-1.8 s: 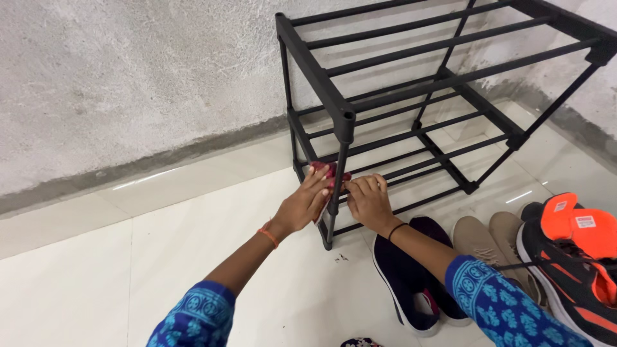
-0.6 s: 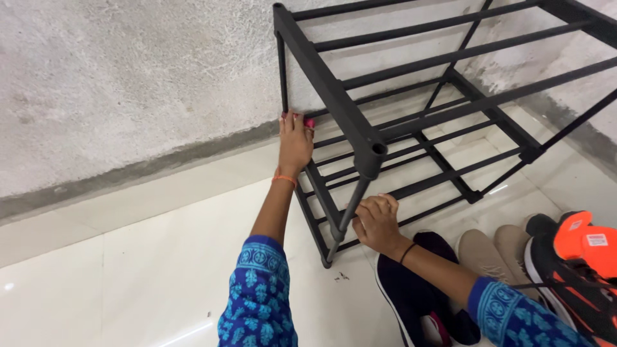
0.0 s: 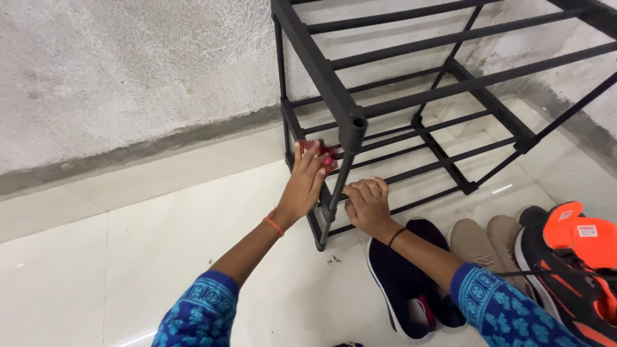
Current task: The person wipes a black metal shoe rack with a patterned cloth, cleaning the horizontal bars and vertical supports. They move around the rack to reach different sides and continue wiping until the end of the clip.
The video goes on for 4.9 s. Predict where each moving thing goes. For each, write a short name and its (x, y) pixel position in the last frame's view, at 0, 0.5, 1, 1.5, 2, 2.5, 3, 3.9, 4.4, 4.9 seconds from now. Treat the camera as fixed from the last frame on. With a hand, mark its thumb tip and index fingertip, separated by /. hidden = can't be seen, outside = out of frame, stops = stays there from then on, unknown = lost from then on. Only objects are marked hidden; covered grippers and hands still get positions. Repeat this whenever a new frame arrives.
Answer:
red patterned cloth: (320, 155) (334, 193) (321, 171) (303, 125) (296, 112) (299, 125) (338, 158) (322, 171) (329, 168) (394, 140)
left hand: (322, 169)/(326, 155) (321, 205)/(329, 197) (313, 175)/(318, 167) (297, 123)/(292, 110) (286, 112)/(288, 102) (306, 142)/(305, 127) (316, 177)/(322, 172) (316, 148)/(312, 143) (331, 151)/(303, 132) (337, 167)/(312, 139)
right hand: (349, 200)/(343, 188) (360, 204)/(356, 185) (357, 202)/(356, 185) (355, 199)/(354, 185) (356, 200)/(353, 185) (356, 201)/(352, 186) (354, 197)/(352, 181) (333, 165)/(327, 161) (327, 175)/(324, 171) (402, 146)/(398, 136)

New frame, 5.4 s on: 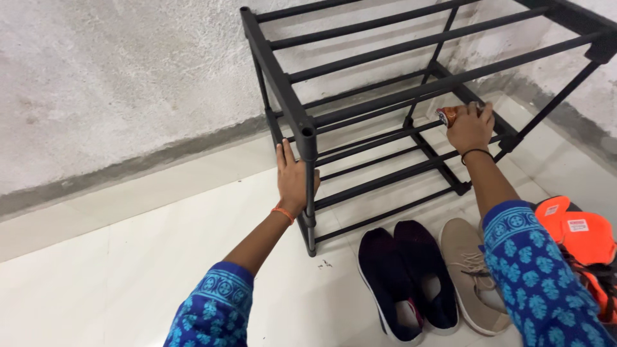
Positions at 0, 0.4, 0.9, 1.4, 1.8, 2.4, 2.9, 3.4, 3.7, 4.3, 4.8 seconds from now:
red patterned cloth: (449, 116) (390, 137) (353, 161) (383, 182) (504, 141) (383, 190) (397, 183) (503, 144) (479, 158) (455, 168) (451, 165)
left hand: (313, 172)/(309, 155) (312, 164)/(308, 149) (298, 169)/(303, 158) (295, 186)/(296, 163) (295, 186)/(299, 161) (295, 182)/(301, 160) (294, 178)/(302, 160) (289, 180)/(283, 156) (293, 185)/(274, 162) (295, 188)/(279, 168) (294, 187)/(278, 167)
right hand: (455, 124)/(461, 107) (398, 147)/(393, 132) (364, 162)/(354, 158) (344, 208)/(330, 196) (473, 157)/(469, 150) (332, 217)/(330, 202) (359, 200)/(351, 191) (464, 161)/(460, 145) (438, 172)/(426, 160) (421, 179)/(404, 165) (416, 180)/(399, 164)

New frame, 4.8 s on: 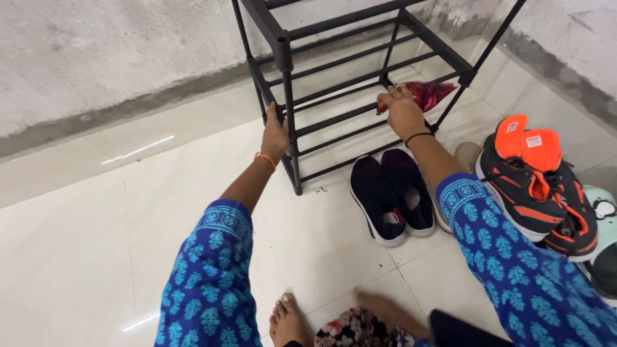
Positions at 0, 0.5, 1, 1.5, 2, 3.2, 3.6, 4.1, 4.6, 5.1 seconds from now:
red patterned cloth: (424, 94) (422, 94) (356, 108) (455, 91) (413, 84) (397, 24) (403, 34) (441, 61) (361, 111) (398, 90)
left hand: (287, 118)/(272, 102) (324, 168)/(312, 173) (331, 158)/(343, 108) (334, 131)/(324, 90) (325, 126)/(322, 91) (332, 119)/(325, 89) (338, 122)/(322, 90) (335, 127)/(322, 91) (327, 123)/(323, 89) (326, 126)/(320, 91)
right hand: (394, 111)/(380, 98) (382, 114)/(370, 103) (339, 133)/(327, 116) (422, 97)/(410, 84) (424, 89)/(412, 79) (403, 19)/(401, 14) (405, 34)/(404, 26) (446, 61)/(440, 54) (361, 118)/(352, 102) (410, 99)/(388, 88)

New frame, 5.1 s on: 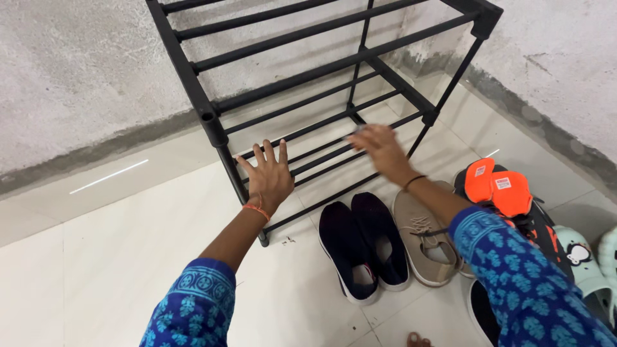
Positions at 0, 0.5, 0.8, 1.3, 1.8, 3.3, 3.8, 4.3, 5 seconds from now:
red patterned cloth: (360, 136) (401, 116) (429, 108) (480, 21) (439, 103) (495, 10) (439, 102) (473, 46) (432, 124)
left hand: (288, 176)/(279, 141) (287, 170)/(279, 141) (287, 171)/(278, 141) (286, 173)/(279, 140) (296, 178)/(280, 141) (362, 61)/(330, 64) (356, 60)/(328, 57) (337, 56)/(331, 55) (339, 177)/(333, 141)
right hand: (372, 144)/(349, 135) (408, 128)/(395, 116) (434, 111)/(426, 96) (476, 29)/(498, 3) (441, 100)/(445, 89) (497, 8)/(491, 12) (437, 107)/(444, 102) (472, 50)/(495, 30) (437, 123)/(444, 110)

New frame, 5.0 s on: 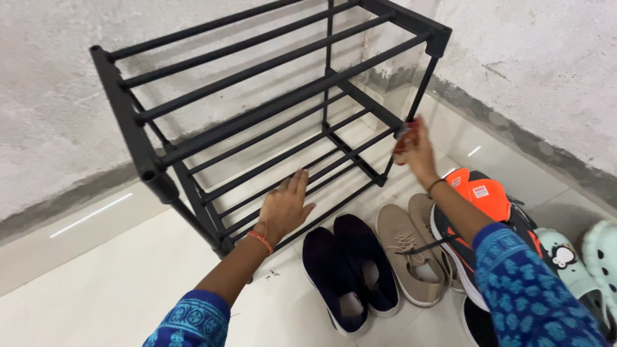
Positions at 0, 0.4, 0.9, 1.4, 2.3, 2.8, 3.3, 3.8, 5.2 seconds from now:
red patterned cloth: (406, 141) (394, 144) (385, 175) (406, 140) (412, 111) (437, 33) (412, 109) (434, 71) (385, 169)
left hand: (313, 207)/(303, 170) (309, 195)/(302, 170) (302, 187)/(302, 169) (300, 192)/(303, 171) (300, 191)/(303, 171) (299, 191)/(303, 169) (301, 191)/(304, 170) (308, 196)/(282, 160) (306, 190)/(281, 155)
right hand: (410, 139)/(416, 126) (395, 144)/(398, 140) (390, 175)/(391, 170) (413, 134)/(411, 133) (417, 101)/(415, 95) (440, 33)/(458, 7) (415, 102)/(417, 101) (436, 63)/(449, 50) (388, 162)/(386, 160)

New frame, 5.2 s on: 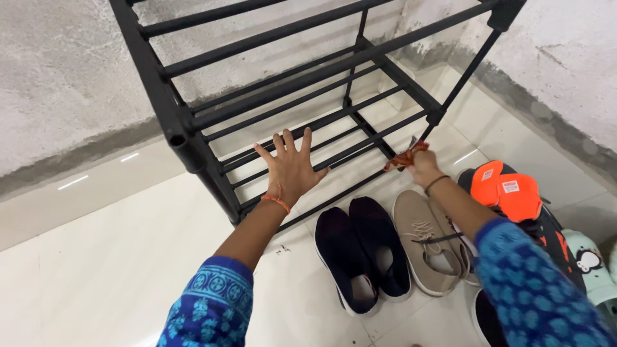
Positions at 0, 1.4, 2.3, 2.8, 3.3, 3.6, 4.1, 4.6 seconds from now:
red patterned cloth: (406, 156) (386, 140) (276, 142) (306, 132) (355, 114) (287, 140) (324, 122) (382, 108)
left hand: (328, 171)/(305, 130) (288, 183)/(280, 165) (288, 153)/(249, 128) (299, 159)/(267, 142) stops
right hand: (410, 149)/(408, 147) (391, 142)/(386, 133) (278, 147)/(273, 135) (309, 138)/(312, 138) (350, 102)/(357, 99) (290, 151)/(289, 142) (329, 133)/(328, 127) (375, 90)/(381, 89)

